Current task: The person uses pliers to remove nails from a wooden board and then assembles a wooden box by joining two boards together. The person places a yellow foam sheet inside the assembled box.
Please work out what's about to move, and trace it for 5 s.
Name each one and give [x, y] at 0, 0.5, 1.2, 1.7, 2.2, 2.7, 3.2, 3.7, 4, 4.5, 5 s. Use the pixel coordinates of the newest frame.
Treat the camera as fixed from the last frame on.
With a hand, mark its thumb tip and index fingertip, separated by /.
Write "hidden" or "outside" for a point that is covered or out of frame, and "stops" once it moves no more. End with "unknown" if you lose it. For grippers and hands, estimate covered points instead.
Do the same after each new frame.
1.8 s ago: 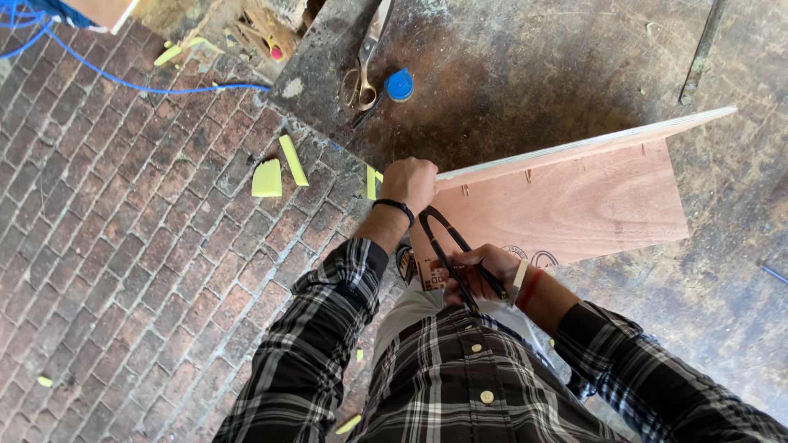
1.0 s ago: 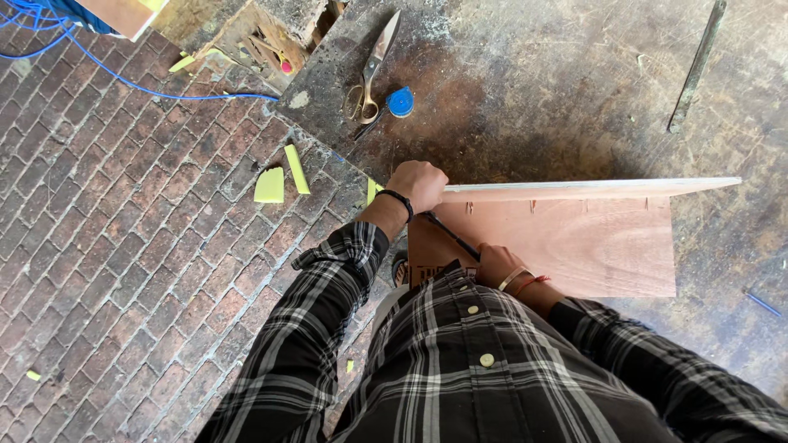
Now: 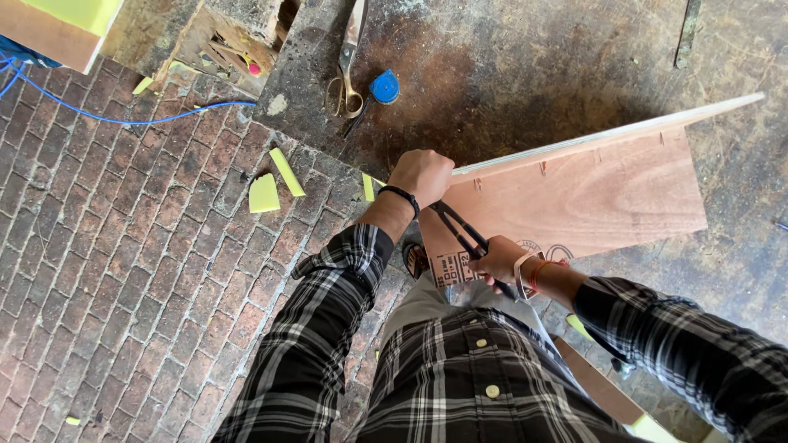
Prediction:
black pincer pliers with blue handles: [469, 242] [472, 225] [470, 249] [443, 248] [414, 251] [458, 262] [639, 308] [598, 315] [580, 328] [534, 313] [540, 284]
L-shaped joined plywood boards: [570, 192] [573, 167] [573, 177] [574, 179] [577, 177] [573, 165] [653, 172] [649, 169] [608, 150] [608, 151] [595, 157]
left hand: [440, 175]/[434, 180] [440, 164]/[438, 163] [438, 167]/[434, 170] [437, 171]/[431, 167] [433, 179]/[420, 175] [446, 193]/[423, 194] [558, 254]/[539, 268] [601, 219]/[617, 177] [597, 224]/[606, 179] [590, 224]/[607, 192] [628, 215]/[633, 172]
right hand: [469, 267]/[477, 272] [484, 248]/[496, 256] [478, 265]/[469, 259] [443, 256]/[422, 254] [396, 260]/[399, 265] [457, 269]/[449, 282] [635, 322]/[654, 335] [603, 349]/[611, 356] [570, 347]/[567, 357] [524, 324]/[506, 304] [538, 294]/[516, 265]

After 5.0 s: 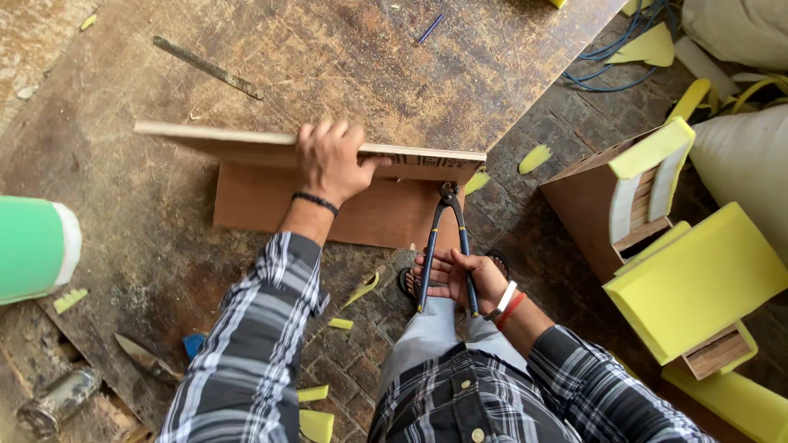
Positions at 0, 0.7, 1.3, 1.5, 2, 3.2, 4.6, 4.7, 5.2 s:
black pincer pliers with blue handles: [447, 240] [461, 233] [479, 233] [441, 272] [478, 240] [482, 227] [465, 184] stops
L-shaped joined plywood boards: [330, 178] [328, 222] [348, 220] [348, 221] [337, 226] [328, 228] [321, 208] stops
left hand: [392, 159]/[354, 148] [388, 221]/[376, 225] [408, 220]/[398, 222] [406, 217]/[396, 220] [394, 219]/[385, 222] [387, 216]/[378, 221] [412, 198]/[332, 195] stops
right hand: [453, 248]/[425, 254] [454, 255]/[454, 264] [465, 261]/[468, 269] [435, 297]/[436, 299] [483, 260]/[460, 252] [487, 218]/[460, 240] [458, 197]/[451, 201] [460, 204]/[449, 205] [469, 209]/[453, 209]

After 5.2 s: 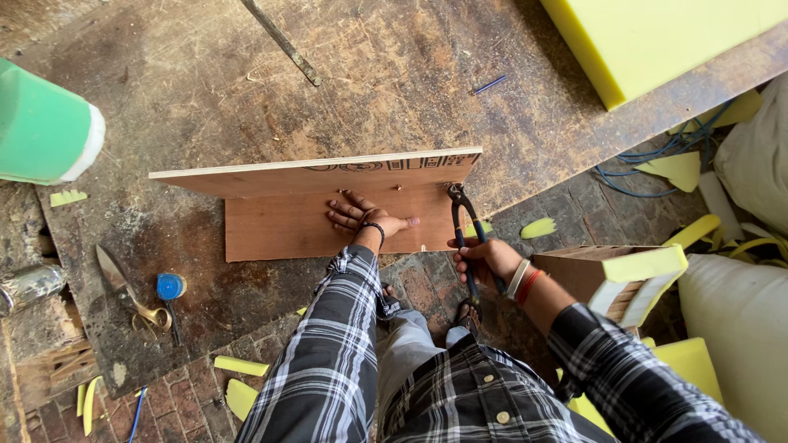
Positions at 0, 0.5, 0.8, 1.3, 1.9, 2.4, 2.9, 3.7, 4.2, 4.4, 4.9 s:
black pincer pliers with blue handles: [469, 233] [485, 222] [468, 233] [455, 240] [465, 229] [469, 272] [515, 283] [458, 262] [427, 238] stops
L-shaped joined plywood boards: [330, 197] [338, 201] [336, 205] [336, 202] [337, 201] [341, 202] [343, 196] [344, 194] [347, 201] [347, 204] [351, 206]
left hand: [414, 223]/[342, 192] [422, 223]/[350, 193] [423, 225]/[351, 195] [418, 226]/[346, 194] [421, 226]/[348, 196] [421, 227]/[348, 195] [423, 222]/[350, 191] [415, 228]/[352, 190] [392, 239]/[336, 200] [396, 238]/[341, 201] [398, 241]/[347, 210]
right hand: [463, 251]/[449, 245] [474, 212]/[458, 231] [456, 245]/[449, 250] [444, 255]/[439, 256] [454, 234]/[444, 235] [462, 294]/[455, 288] [501, 302]/[497, 289] [455, 274]/[439, 264] [426, 237]/[404, 244] [434, 221]/[406, 240] [425, 239]/[410, 238]

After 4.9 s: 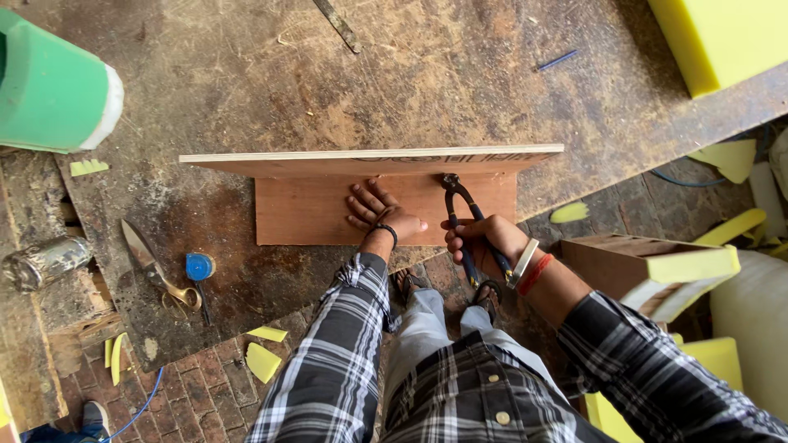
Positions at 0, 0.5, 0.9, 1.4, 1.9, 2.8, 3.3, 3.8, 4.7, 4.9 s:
black pincer pliers with blue handles: [469, 223] [458, 248] [468, 234] [468, 243] [458, 223] [463, 230] [461, 227] [464, 224] [476, 225] [492, 239]
L-shaped joined plywood boards: [379, 185] [379, 179] [380, 179] [385, 175] [389, 174] [383, 179] [387, 180] [394, 175] stops
left hand: [426, 223]/[374, 188] [425, 221]/[377, 185] [427, 221]/[370, 176] [432, 217]/[376, 174] [437, 221]/[388, 185] [427, 222]/[370, 178] [432, 224]/[374, 177] [435, 221]/[378, 173] [438, 215]/[383, 170] [430, 199]/[414, 166]
right hand: [461, 228]/[445, 225] [459, 278]/[457, 273] [463, 251]/[453, 234] [463, 265]/[454, 239] [468, 215]/[434, 218] [448, 246]/[458, 238] [442, 252]/[476, 222] [444, 250]/[474, 221] [459, 249]/[487, 218] [469, 262]/[501, 235]

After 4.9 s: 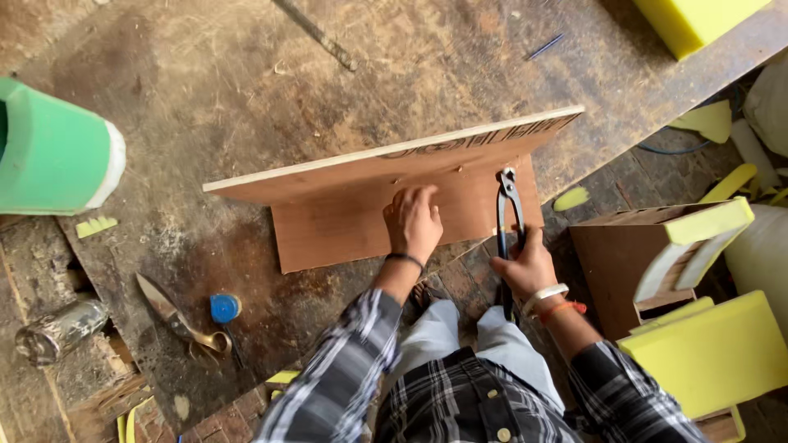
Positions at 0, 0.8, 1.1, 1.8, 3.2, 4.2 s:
black pincer pliers with blue handles: [511, 231] [550, 280] [549, 274] [553, 262] [564, 250] [564, 247]
L-shaped joined plywood boards: [400, 185] [479, 235] [475, 232] [476, 230] [476, 227] [476, 223]
left hand: [441, 204]/[420, 174] [525, 208]/[485, 202] [521, 206]/[477, 202] [521, 200]/[478, 192] [525, 199]/[484, 191] [520, 190]/[479, 184]
right hand: [493, 259]/[519, 227] [545, 322]/[570, 291] [541, 310]/[569, 285] [547, 298]/[572, 274] [556, 290]/[587, 275] [554, 285]/[583, 267]

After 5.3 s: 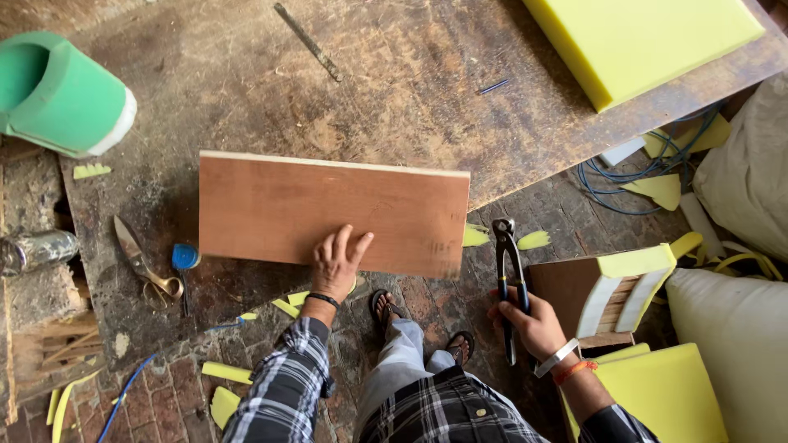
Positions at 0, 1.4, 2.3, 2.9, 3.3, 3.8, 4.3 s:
black pincer pliers with blue handles: [511, 278] [421, 160] [420, 184] [422, 182] [425, 171] [383, 162] [377, 166]
L-shaped joined plywood boards: [334, 214] [317, 207] stops
left hand: [358, 268]/[368, 236] [332, 184]/[288, 172] [331, 192]/[288, 176] [331, 191]/[290, 175] [326, 184]/[288, 174] [323, 186]/[287, 173] [329, 187]/[292, 172]
right hand: [504, 306]/[495, 296] [436, 151]/[433, 150] [430, 182]/[429, 180] [428, 188]/[438, 185] [437, 166]/[449, 165] [401, 136]/[408, 129] [395, 139]/[400, 132]

